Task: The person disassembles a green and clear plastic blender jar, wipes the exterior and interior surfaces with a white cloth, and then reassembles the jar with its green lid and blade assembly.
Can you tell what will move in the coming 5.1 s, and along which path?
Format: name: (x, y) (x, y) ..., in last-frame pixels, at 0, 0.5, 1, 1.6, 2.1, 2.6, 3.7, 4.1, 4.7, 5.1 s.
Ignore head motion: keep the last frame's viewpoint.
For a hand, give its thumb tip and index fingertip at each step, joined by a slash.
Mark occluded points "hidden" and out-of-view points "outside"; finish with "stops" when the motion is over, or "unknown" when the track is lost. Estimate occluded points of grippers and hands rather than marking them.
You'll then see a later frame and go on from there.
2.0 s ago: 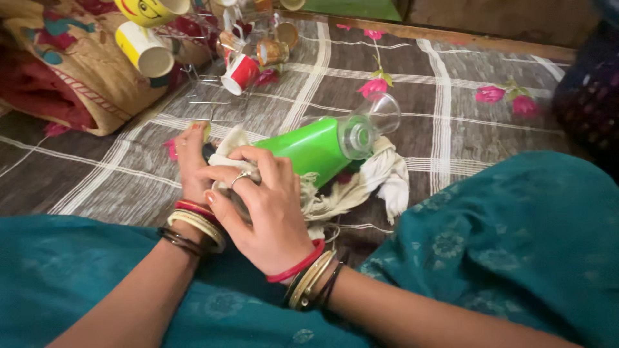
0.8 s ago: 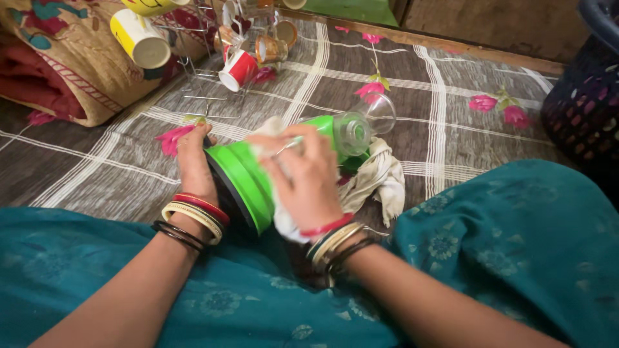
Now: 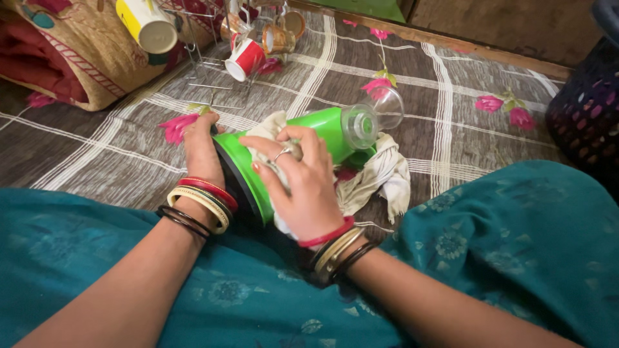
green and clear plastic juicer body: (300, 143) (287, 156) (286, 150) (300, 140) (287, 152) (250, 159) (288, 141) (281, 151) (303, 150) (315, 138)
white cloth: (343, 189) (344, 175) (348, 181) (329, 185) (339, 168) (281, 173) (313, 183) (332, 177) (355, 151) (367, 147)
left hand: (209, 115)/(216, 124) (207, 114)/(214, 123) (200, 115)/(211, 119) (200, 113)/(211, 117) (205, 113)/(213, 118) (201, 117)/(212, 122) (193, 108)/(209, 121) (199, 109)/(210, 125) (274, 104)/(256, 84) (341, 174)/(316, 102)
right hand: (259, 168)/(249, 142) (310, 135)/(306, 113) (267, 152)/(271, 132) (243, 185)/(237, 154) (317, 137)/(319, 114) (260, 124)/(260, 84) (243, 168)/(220, 134) (300, 130)/(289, 109) (352, 103)/(362, 92) (380, 96)/(405, 84)

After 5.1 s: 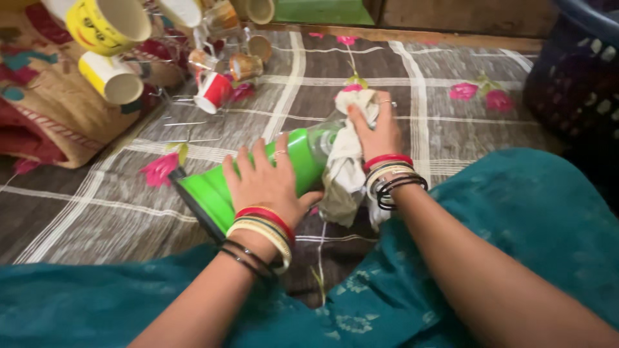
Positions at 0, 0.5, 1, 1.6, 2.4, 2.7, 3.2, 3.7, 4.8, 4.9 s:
green and clear plastic juicer body: (285, 166) (272, 169) (235, 183) (244, 182) (242, 183) (247, 183) (241, 178) (236, 178) (247, 171) (247, 167)
white cloth: (346, 162) (336, 165) (347, 177) (325, 178) (318, 178) (325, 176) (316, 181) (318, 174) (326, 161) (325, 150)
left hand: (318, 197)/(280, 131) (280, 207)/(281, 131) (274, 176)/(259, 137) (296, 205)/(273, 139) (299, 198)/(269, 142) (294, 203)/(278, 140) (292, 198)/(268, 135) (290, 201)/(267, 138) (293, 198)/(272, 132) (274, 201)/(270, 122)
right hand: (350, 111)/(373, 94) (343, 118)/(371, 99) (266, 160)/(278, 139) (306, 130)/(319, 119) (296, 134)/(308, 121) (309, 134)/(323, 126) (291, 140)/(309, 123) (294, 137)/(313, 125) (319, 116)/(338, 107) (324, 110)/(343, 100)

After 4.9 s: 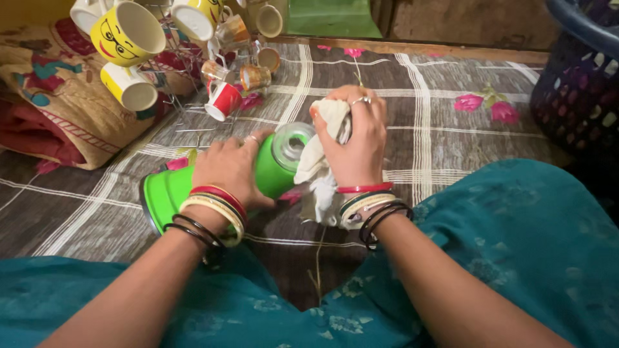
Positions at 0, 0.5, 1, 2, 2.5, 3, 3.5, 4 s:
green and clear plastic juicer body: (247, 174) (229, 186) (228, 190) (208, 184) (213, 203) stops
white cloth: (322, 157) (325, 189) (327, 190) (321, 181) (325, 172) (326, 198) (322, 194) (311, 205)
left hand: (273, 206)/(270, 130) (257, 215)/(250, 146) (258, 218)/(245, 147) (248, 204)/(233, 138) (254, 231)/(261, 160) (258, 230)/(253, 161) stops
right hand: (320, 117)/(338, 108) (310, 135)/(323, 128) (304, 160)/(310, 146) (314, 139)/(324, 127) (316, 123)/(349, 109) (292, 184)/(297, 170) (282, 164)/(292, 149) (276, 197)/(282, 183)

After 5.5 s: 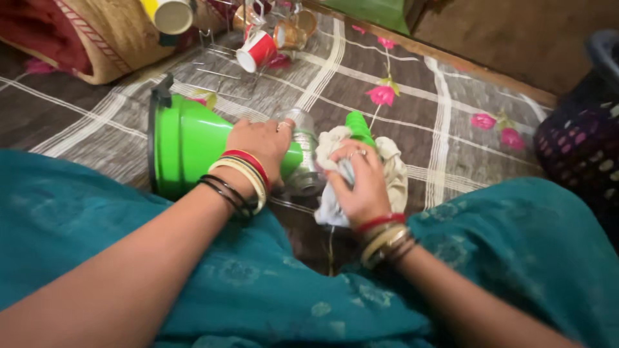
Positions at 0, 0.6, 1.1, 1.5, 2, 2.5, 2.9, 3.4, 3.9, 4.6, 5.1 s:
green and clear plastic juicer body: (237, 150) (240, 151) (231, 154) (238, 152) (251, 152) (262, 111) (328, 109) (297, 101) (268, 103) (266, 106) (258, 113)
white cloth: (348, 176) (345, 179) (329, 185) (340, 183) (389, 183) (417, 149) (401, 148) (329, 161) (365, 121) (387, 114) (327, 90)
left hand: (277, 183)/(286, 125) (287, 191)/(288, 125) (284, 190)/(286, 121) (279, 191)/(286, 118) (286, 189)/(286, 118) (288, 135)/(270, 79) (310, 127)/(312, 71) (281, 94)/(296, 35) (284, 58)/(261, 31) (270, 54)/(256, 38) (241, 31)/(232, 22)
right hand: (332, 175)/(337, 161) (310, 123)/(315, 122) (333, 209)/(331, 173) (332, 162)/(323, 137) (410, 182)/(398, 166) (431, 142)/(437, 121) (402, 155)/(405, 130) (317, 169)/(328, 128) (379, 113)/(395, 95) (411, 84)/(405, 75) (322, 114)/(304, 97)

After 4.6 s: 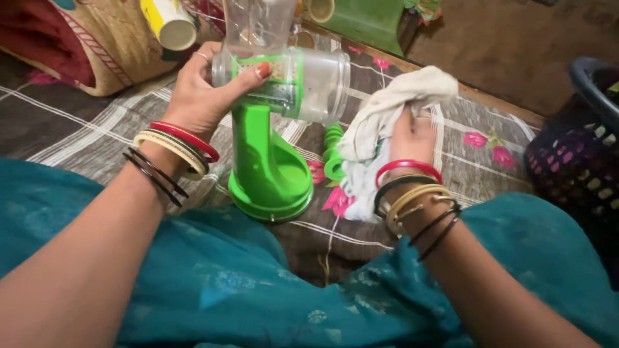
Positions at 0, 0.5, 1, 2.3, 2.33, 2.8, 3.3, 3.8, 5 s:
green and clear plastic juicer body: (259, 121) (252, 128) (245, 122) (258, 130) (259, 130) (267, 133) (269, 135) (270, 134) (274, 134)
white cloth: (382, 130) (322, 107) (286, 87) (311, 108) (313, 109) (445, 136) (378, 116) (363, 141) (379, 177)
left hand: (264, 70)/(251, 54) (235, 48)/(228, 40) (218, 43)/(179, 32) (288, 43)/(243, 22) (289, 44)/(244, 24) (290, 47)/(252, 31) (291, 49)/(255, 33) (292, 49)/(254, 37) (298, 47)/(255, 30)
right hand: (405, 101)/(399, 93) (316, 129)/(297, 112) (296, 135)/(285, 102) (314, 140)/(302, 117) (311, 138)/(300, 115) (440, 110)/(403, 94) (339, 103)/(370, 69) (337, 106)/(346, 91) (324, 139)/(309, 164)

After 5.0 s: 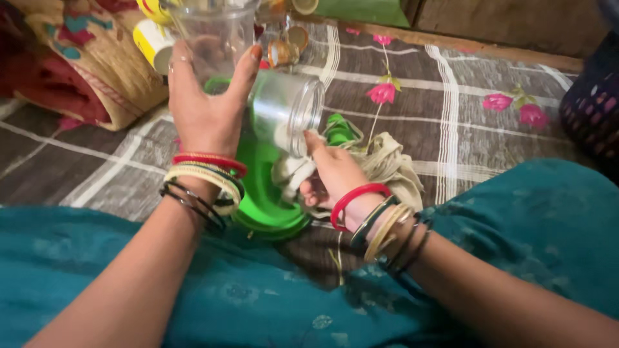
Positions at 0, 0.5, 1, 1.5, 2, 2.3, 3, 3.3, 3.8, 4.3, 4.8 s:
green and clear plastic juicer body: (251, 143) (227, 120) (230, 111) (237, 143) (240, 140) (242, 123) (246, 126) (231, 127) (227, 131) (241, 139) (239, 136)
white cloth: (363, 169) hidden (152, 189) (421, 146) (445, 154) stops
green spiral auger: (339, 131) (339, 131) (339, 131) (339, 131) (339, 131) (339, 131) (348, 146) (369, 97) (319, 132) (274, 129) (252, 116)
left hand: (255, 53)/(210, 44) (250, 53)/(202, 37) (252, 50)/(203, 41) (248, 66)/(206, 48) (240, 76)/(225, 61) (248, 63)/(218, 46) (239, 66)/(210, 44) (198, 59)/(198, 42) (175, 64)/(190, 45) (215, 82)/(213, 46) (212, 85)/(211, 58)
right hand: (309, 137)/(299, 165) (294, 106)/(312, 103) (311, 116)/(319, 118) (502, 83)/(485, 84) (403, 146)/(397, 144) (364, 155)/(356, 145) (333, 158)/(356, 147) (382, 121)/(404, 100) (342, 163)/(351, 127) (307, 164)/(314, 131) (289, 148)/(303, 89)

